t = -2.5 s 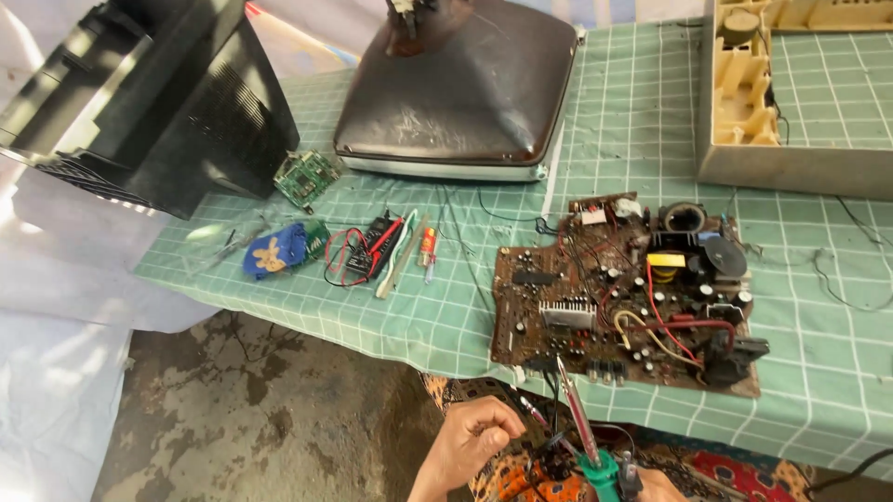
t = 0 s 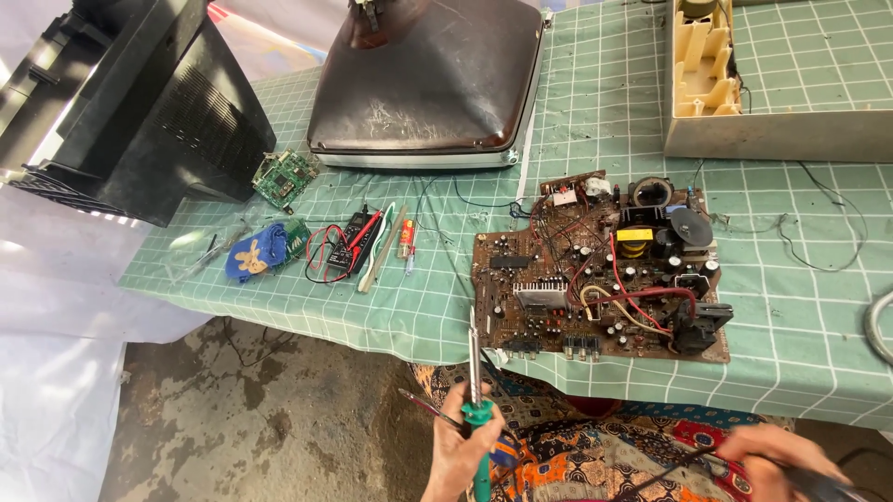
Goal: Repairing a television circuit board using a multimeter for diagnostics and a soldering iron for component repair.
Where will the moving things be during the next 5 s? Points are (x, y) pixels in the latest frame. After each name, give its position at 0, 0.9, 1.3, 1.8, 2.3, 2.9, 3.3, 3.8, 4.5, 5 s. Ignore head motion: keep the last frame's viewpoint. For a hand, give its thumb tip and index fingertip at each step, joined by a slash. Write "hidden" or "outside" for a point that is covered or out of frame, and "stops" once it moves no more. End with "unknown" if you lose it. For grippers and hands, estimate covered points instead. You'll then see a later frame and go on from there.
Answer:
green-handled soldering iron: (477, 410) (519, 427) (528, 410) (511, 411) (499, 387) (566, 385) (578, 382) (592, 391) (744, 366) (714, 354)
blue and orange screwdriver: (453, 424) (494, 436) (497, 423) (486, 438) (489, 424) (547, 390) (539, 403) (502, 399) (530, 448) (515, 447)
left hand: (504, 421)/(492, 387) (529, 449)/(537, 419) (542, 431)/(548, 384) (522, 433)/(530, 378) (511, 402)/(514, 354) (571, 388)/(575, 372) (554, 389)/(578, 373) (473, 359)/(501, 348) (558, 455)/(543, 408) (533, 442)/(515, 406)
right hand: (751, 464)/(738, 443) (598, 446)/(590, 414) (590, 452)/(582, 411) (565, 428)/(553, 426) (584, 393)/(586, 394) (578, 454)/(576, 438) (588, 449)/(570, 417) (602, 444)/(590, 417) (718, 399)/(722, 393) (705, 394)/(701, 389)

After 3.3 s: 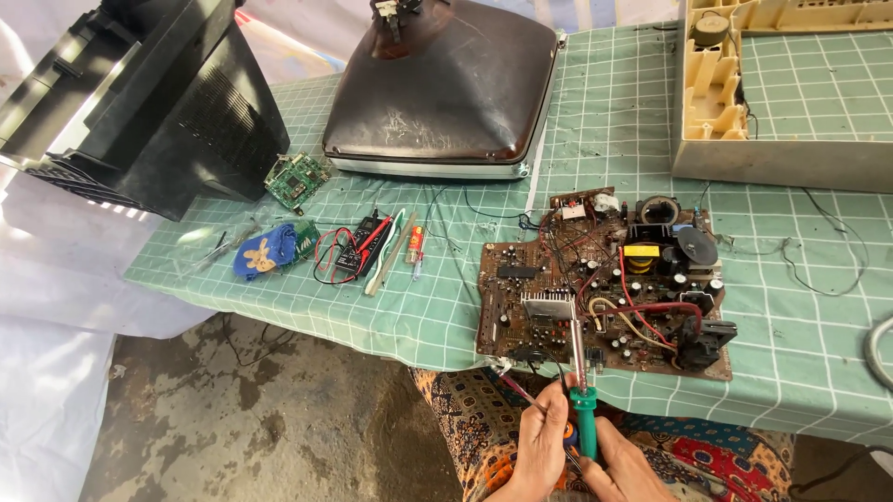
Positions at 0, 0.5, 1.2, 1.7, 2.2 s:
green-handled soldering iron: (582, 393) (596, 403) (750, 384) (718, 372) (706, 358)
blue and orange screwdriver: (544, 411) (507, 406) (531, 458) (515, 457) (483, 432)
left hand: (560, 397)/(584, 384) (479, 364)/(507, 355) (560, 466)/(545, 418) (534, 452)/(516, 416) (457, 412)/(512, 434)
right hand: (590, 461)/(573, 428) (605, 457)/(593, 429) (723, 416)/(727, 411) (709, 412)/(705, 407) (709, 400)/(706, 395)

